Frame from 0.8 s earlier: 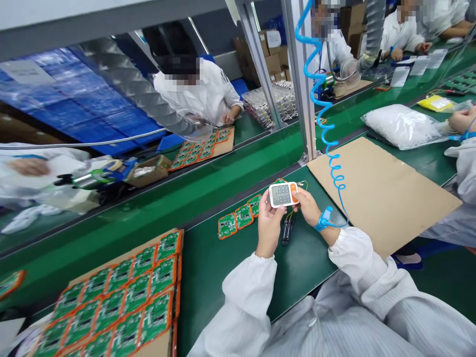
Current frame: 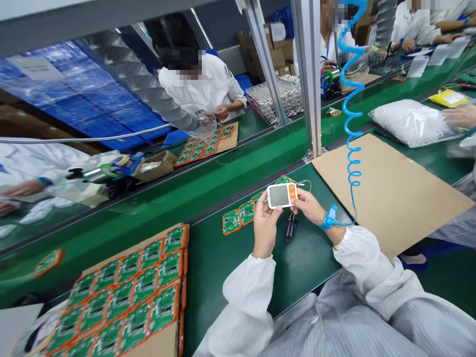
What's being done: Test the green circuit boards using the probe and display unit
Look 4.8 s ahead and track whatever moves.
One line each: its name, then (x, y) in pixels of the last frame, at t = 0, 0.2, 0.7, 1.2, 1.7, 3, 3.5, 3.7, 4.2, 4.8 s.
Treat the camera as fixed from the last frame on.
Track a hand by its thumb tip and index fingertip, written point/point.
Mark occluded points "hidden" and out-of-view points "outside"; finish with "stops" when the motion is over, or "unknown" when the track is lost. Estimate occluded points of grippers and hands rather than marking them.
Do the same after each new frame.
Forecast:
white and orange display unit with green circuit board: (282, 195) (282, 195) (287, 199) (275, 204) (279, 210) hidden hidden hidden hidden hidden
white and orange display unit: (274, 194) (274, 194) (274, 194) (274, 194) (274, 194) (274, 194) (276, 175) (277, 163) (373, 182) (375, 180)
black battery holder with yellow probe wires: (290, 229) (290, 229) (289, 229) (288, 235) hidden (274, 258) (278, 248) (280, 246) (279, 250) (277, 255)
left hand: (282, 205)/(267, 189) (282, 205)/(268, 189) (288, 209)/(272, 193) (271, 213)/(266, 204) (272, 224)/(271, 219) unknown
right hand: (288, 202)/(283, 194) (289, 202)/(284, 195) (293, 190)/(294, 200) (292, 195)/(286, 194) (289, 204)/(287, 204) (283, 208)/(280, 207) (282, 199)/(283, 200) (283, 198)/(282, 198) (322, 194)/(326, 184) (281, 204)/(284, 206)

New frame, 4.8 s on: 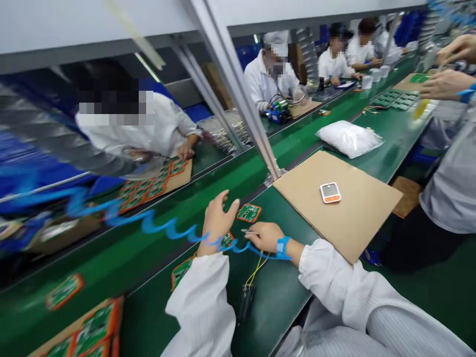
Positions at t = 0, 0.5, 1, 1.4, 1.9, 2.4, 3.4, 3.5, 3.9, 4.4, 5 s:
green circuit board in orange case: (249, 212) (234, 210) (226, 227) (237, 227) (235, 232) (236, 235) (251, 222) (251, 221) (251, 223) (249, 226) (246, 230)
green circuit board in orange case: (64, 292) (64, 292) (64, 292) (64, 292) (64, 292) (64, 292) (163, 225) (167, 222) (235, 221) (236, 228) (226, 232)
black battery holder with yellow probe wires: (245, 302) (251, 288) (253, 298) (256, 301) (253, 297) (249, 291) (256, 273) stops
left hand: (242, 202)/(233, 192) (231, 208)/(232, 201) (226, 233)/(224, 235) (236, 234)/(233, 235) (234, 238)/(230, 239) (233, 245)/(236, 246) unknown
right hand: (244, 239)/(249, 240) (256, 220)/(259, 222) (247, 231)/(252, 237) (247, 227)/(254, 234) (254, 218)/(248, 220) (251, 222)/(254, 235) (257, 214)/(255, 226) (258, 216)/(257, 228) (258, 216)/(259, 226) (255, 218)/(255, 225) (249, 223)/(251, 230)

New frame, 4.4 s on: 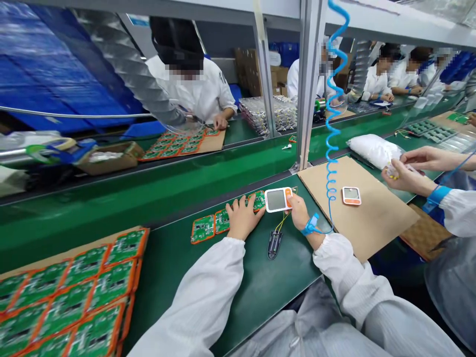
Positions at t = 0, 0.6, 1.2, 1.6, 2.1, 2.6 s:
left hand: (263, 208)/(254, 195) (265, 206)/(264, 193) (268, 209)/(262, 193) (263, 209)/(257, 192) (267, 211)/(260, 193) (267, 212)/(261, 195)
right hand: (286, 194)/(281, 201) (279, 196)/(277, 204) (279, 198)/(278, 205) (276, 205)/(274, 205) (279, 200)/(281, 208) (291, 191)/(288, 188)

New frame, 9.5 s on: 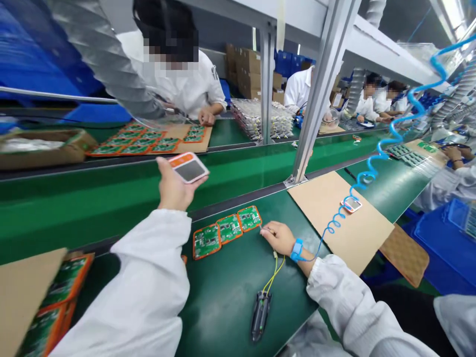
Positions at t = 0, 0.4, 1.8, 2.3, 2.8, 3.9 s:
green circuit board in orange case: (184, 260) (159, 286) stops
green circuit board in orange case: (188, 169) (238, 243) (234, 260) (236, 263) (248, 243) (245, 245)
black battery holder with yellow probe wires: (260, 314) (263, 311) (256, 341) (255, 345) (264, 285) (263, 293)
left hand: (158, 158)/(187, 159) (236, 220)/(243, 240) (250, 236)/(240, 254) (252, 238)/(240, 256) (238, 224)/(244, 235) (242, 240)/(239, 231)
right hand: (262, 229)/(262, 236) (261, 228)/(258, 233) (252, 241)/(251, 248) (252, 245)/(250, 252) (253, 234)/(254, 244) (266, 230)/(260, 226)

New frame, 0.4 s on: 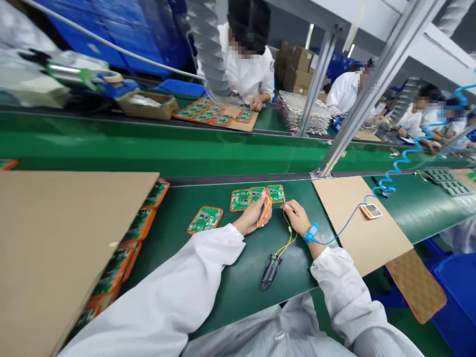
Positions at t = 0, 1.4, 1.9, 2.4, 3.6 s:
green circuit board in orange case: (265, 209) (260, 221) (260, 223) (273, 212) (269, 212)
black battery holder with yellow probe wires: (271, 271) (264, 286) (263, 289) (278, 248) (276, 255)
left hand: (268, 190)/(269, 208) (276, 206)/(263, 219) (277, 208)/(263, 220) (269, 194)/(270, 205) (270, 206)/(266, 201)
right hand: (284, 205)/(280, 209) (276, 211)/(273, 217) (276, 214)/(271, 220) (279, 205)/(276, 215) (289, 205)/(284, 202)

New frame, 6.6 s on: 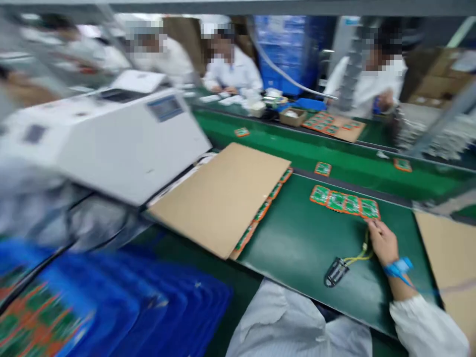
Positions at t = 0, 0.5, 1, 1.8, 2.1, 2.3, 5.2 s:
green circuit board in orange case: (323, 169) (331, 172) (360, 193) (362, 209) (365, 212) (368, 214) (378, 222)
black battery holder with yellow probe wires: (336, 272) (331, 275) (342, 276) (338, 276) (339, 277) (345, 278) (363, 247)
right hand: (367, 224)/(363, 223) (367, 223)/(360, 223) (365, 221)/(360, 222) (369, 221)/(362, 223) (369, 222)/(363, 223) (379, 222)/(372, 222) (390, 223)/(382, 225)

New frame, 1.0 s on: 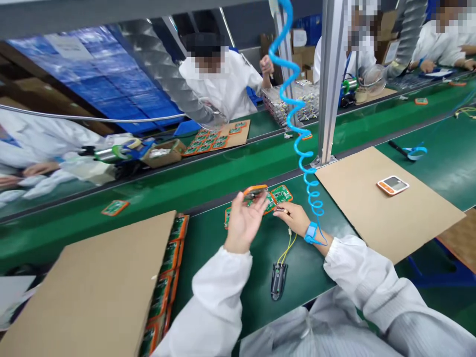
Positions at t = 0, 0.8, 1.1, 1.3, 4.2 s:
green circuit board in orange case: (256, 191) (268, 203) (271, 203) (271, 205) (288, 207)
black battery holder with yellow probe wires: (278, 281) (278, 282) (279, 283) (279, 281) (279, 240)
left hand: (239, 189)/(247, 190) (258, 206)/(267, 203) (261, 206)/(269, 204) (264, 209)/(263, 208) unknown
right hand: (273, 213)/(273, 215) (279, 209)/(278, 213) (279, 209)/(278, 213) (283, 205)/(281, 207) (290, 200)/(289, 204)

